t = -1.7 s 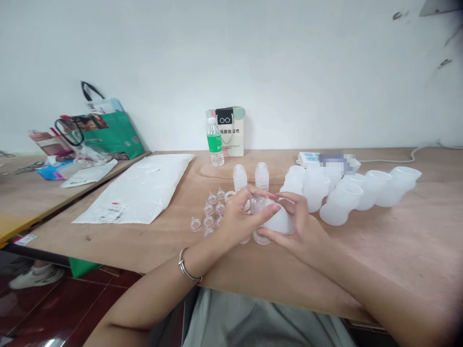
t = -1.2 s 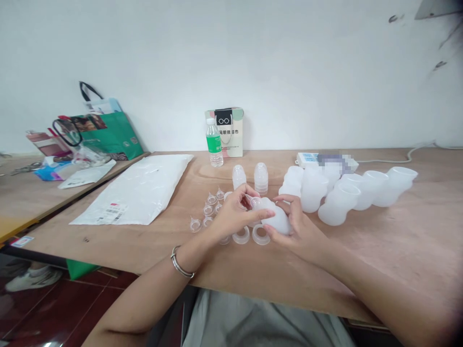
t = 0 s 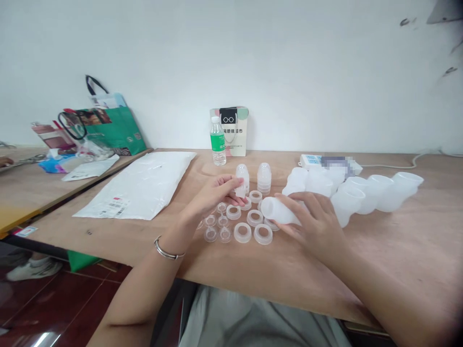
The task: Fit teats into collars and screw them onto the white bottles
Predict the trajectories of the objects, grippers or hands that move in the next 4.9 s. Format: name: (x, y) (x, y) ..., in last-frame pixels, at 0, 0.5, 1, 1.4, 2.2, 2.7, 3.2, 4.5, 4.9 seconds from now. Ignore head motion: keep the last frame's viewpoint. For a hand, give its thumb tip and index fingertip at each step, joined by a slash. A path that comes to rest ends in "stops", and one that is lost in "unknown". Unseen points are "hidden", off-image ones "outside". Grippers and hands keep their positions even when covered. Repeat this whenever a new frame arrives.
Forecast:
white baby bottle: (282, 211) (327, 215) (396, 221) stops
translucent screw collar: (239, 191) (255, 200) (266, 210) (266, 205) (263, 214) (269, 218) (268, 212) (265, 210) (262, 211)
clear silicone teat: (237, 190) (247, 198) (257, 206) (259, 203) (264, 195) (268, 206) (265, 208) (265, 206) (261, 208)
left hand: (247, 183)/(248, 193) (257, 206)/(258, 192) (267, 223)/(267, 205) (260, 210)/(260, 204) (261, 200)/(259, 196) (265, 212)/(266, 205) (262, 215)/(268, 205) (266, 224)/(270, 196) (265, 225)/(274, 197)

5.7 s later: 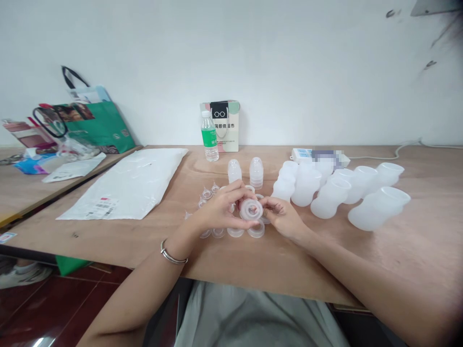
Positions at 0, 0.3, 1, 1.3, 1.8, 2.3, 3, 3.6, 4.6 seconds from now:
translucent screw collar: (251, 209) (249, 206) (250, 214) (248, 209) (247, 201) (243, 202) (187, 191) hidden (186, 191)
clear silicone teat: (252, 209) (250, 206) (252, 214) (252, 208) (256, 202) (244, 200) hidden hidden (186, 187)
translucent screw collar: (256, 229) (256, 229) (256, 229) (256, 229) (256, 229) (256, 229) (256, 229) (249, 220) (252, 203)
clear silicone teat: hidden hidden hidden hidden hidden hidden (203, 204) (204, 200) (243, 203)
left hand: (258, 226)/(259, 203) (256, 221)/(250, 201) (257, 228)/(253, 208) (255, 223)/(251, 203) (248, 216)/(251, 193) (239, 211)/(248, 194) (190, 183)/(185, 174) (206, 199)/(204, 197) (250, 214)/(243, 204)
right hand: (255, 209)/(255, 212) (257, 210)/(255, 212) (258, 211)/(257, 214) (257, 210)/(259, 215) (265, 206)/(264, 206) (264, 207)/(262, 209) (257, 214)/(256, 218) (253, 228)/(253, 229) (262, 203)/(255, 195)

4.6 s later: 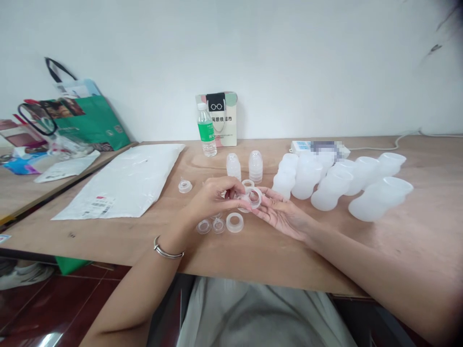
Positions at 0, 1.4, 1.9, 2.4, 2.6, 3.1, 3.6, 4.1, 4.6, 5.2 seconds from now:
translucent screw collar: (252, 198) (254, 203) (254, 203) (253, 195) (256, 197) (253, 207) (248, 196) (193, 160) (192, 174) (191, 174)
clear silicone teat: (242, 198) (255, 203) (256, 203) (254, 197) (256, 198) (254, 207) (253, 196) (197, 160) hidden hidden
left hand: (250, 209)/(243, 199) (266, 218)/(260, 197) (264, 216)/(267, 198) (260, 207)/(258, 187) (262, 209)/(259, 188) (262, 218)/(260, 199) (259, 207)/(254, 191) (207, 168)/(202, 156) (201, 173)/(194, 167) (202, 192)/(207, 188)
right hand: (262, 197)/(254, 189) (260, 205)/(262, 205) (258, 204)/(262, 202) (262, 200)/(265, 203) (264, 202)/(266, 204) (260, 205)/(261, 206) (261, 199)/(262, 202) (265, 192)/(262, 193) (263, 194)/(260, 195) (261, 214)/(254, 209)

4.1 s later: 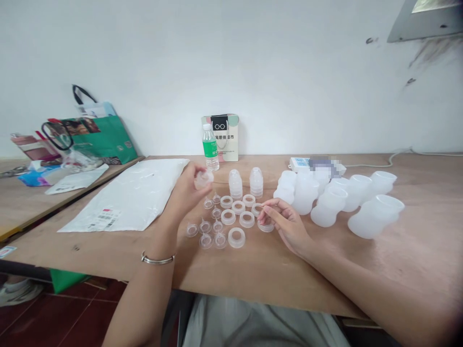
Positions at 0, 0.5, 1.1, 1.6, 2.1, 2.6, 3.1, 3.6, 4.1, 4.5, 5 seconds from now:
translucent screw collar: (203, 180) (198, 189) stops
clear silicone teat: (205, 177) hidden hidden (198, 187) stops
translucent screw collar: (266, 224) (266, 224) (265, 226) (265, 223) (259, 222) (250, 217) (257, 212) (256, 213) (256, 213) (253, 215) (252, 216)
clear silicone teat: (208, 203) (208, 203) (209, 202) (185, 171) (196, 184) (240, 191) (252, 211) (253, 213) (253, 213) (250, 215) (249, 216)
left hand: (212, 184)/(208, 173) (206, 188)/(199, 182) (206, 206)/(211, 202) (190, 175)/(190, 169) (200, 185)/(197, 186) (238, 199)/(233, 191) (251, 216)/(250, 210) (256, 226)/(265, 213) (257, 228)/(262, 216) (257, 232)/(258, 199) (258, 235)/(257, 212)
right hand: (266, 208)/(264, 209) (264, 209)/(262, 211) (263, 229)/(256, 224) (265, 227)/(261, 227) (261, 226)/(257, 227) (260, 218)/(252, 208) (263, 213)/(258, 205) (265, 217)/(259, 203) (261, 219)/(256, 213) (257, 224)/(253, 217) (255, 222)/(251, 217)

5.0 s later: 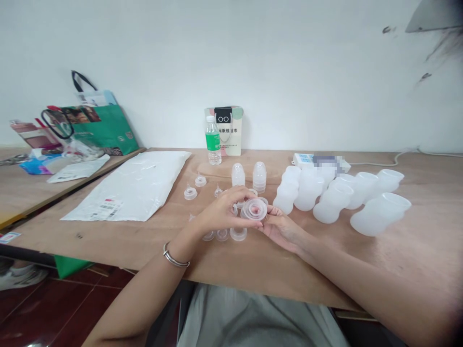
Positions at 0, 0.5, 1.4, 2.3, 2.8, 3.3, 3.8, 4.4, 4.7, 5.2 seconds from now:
translucent screw collar: (255, 209) (253, 208) (255, 215) (254, 212) (255, 212) (255, 209) (250, 204) (202, 191) hidden hidden
clear silicone teat: (254, 208) (252, 207) (255, 215) (255, 212) (256, 211) (256, 207) (256, 204) (204, 186) hidden hidden
left hand: (261, 228)/(260, 205) (261, 225)/(253, 205) (264, 231)/(254, 210) (263, 230)/(255, 206) (260, 225)/(260, 203) (259, 219)/(259, 202) (250, 213)/(256, 197) (204, 190)/(202, 186) (214, 189)/(209, 178) (215, 185)/(211, 184)
right hand: (257, 216)/(254, 211) (257, 215)/(256, 214) (252, 216)/(254, 217) (255, 213)/(254, 214) (260, 215)/(257, 211) (261, 209)/(259, 211) (265, 205)/(261, 204) (261, 205)/(257, 203) (254, 222)/(246, 215) (253, 221)/(255, 222)

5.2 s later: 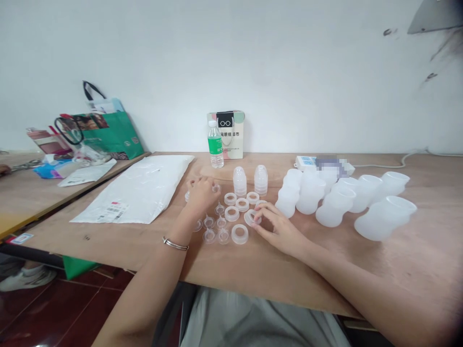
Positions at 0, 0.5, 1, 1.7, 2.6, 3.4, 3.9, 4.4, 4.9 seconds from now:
translucent screw collar: (252, 217) (256, 207) (253, 211) (257, 210) (255, 222) (254, 217) (250, 208) (214, 172) (211, 191)
clear silicone teat: (216, 189) (234, 200) (244, 210) (255, 209) (254, 222) (255, 217) (256, 208) (216, 168) (212, 187)
left hand: (217, 188)/(214, 187) (239, 204)/(241, 195) (248, 213)/(245, 211) (253, 208)/(249, 201) (263, 236)/(256, 217) (263, 232)/(260, 209) (254, 222)/(253, 202) (220, 183)/(216, 165) (216, 190)/(209, 189)
right hand: (255, 224)/(257, 225) (265, 206)/(261, 205) (261, 211)/(255, 203) (257, 213)/(253, 206) (252, 222)/(256, 219) (255, 219)/(260, 218) (264, 207)/(263, 210) (263, 212)/(260, 211) (248, 230)/(244, 224)

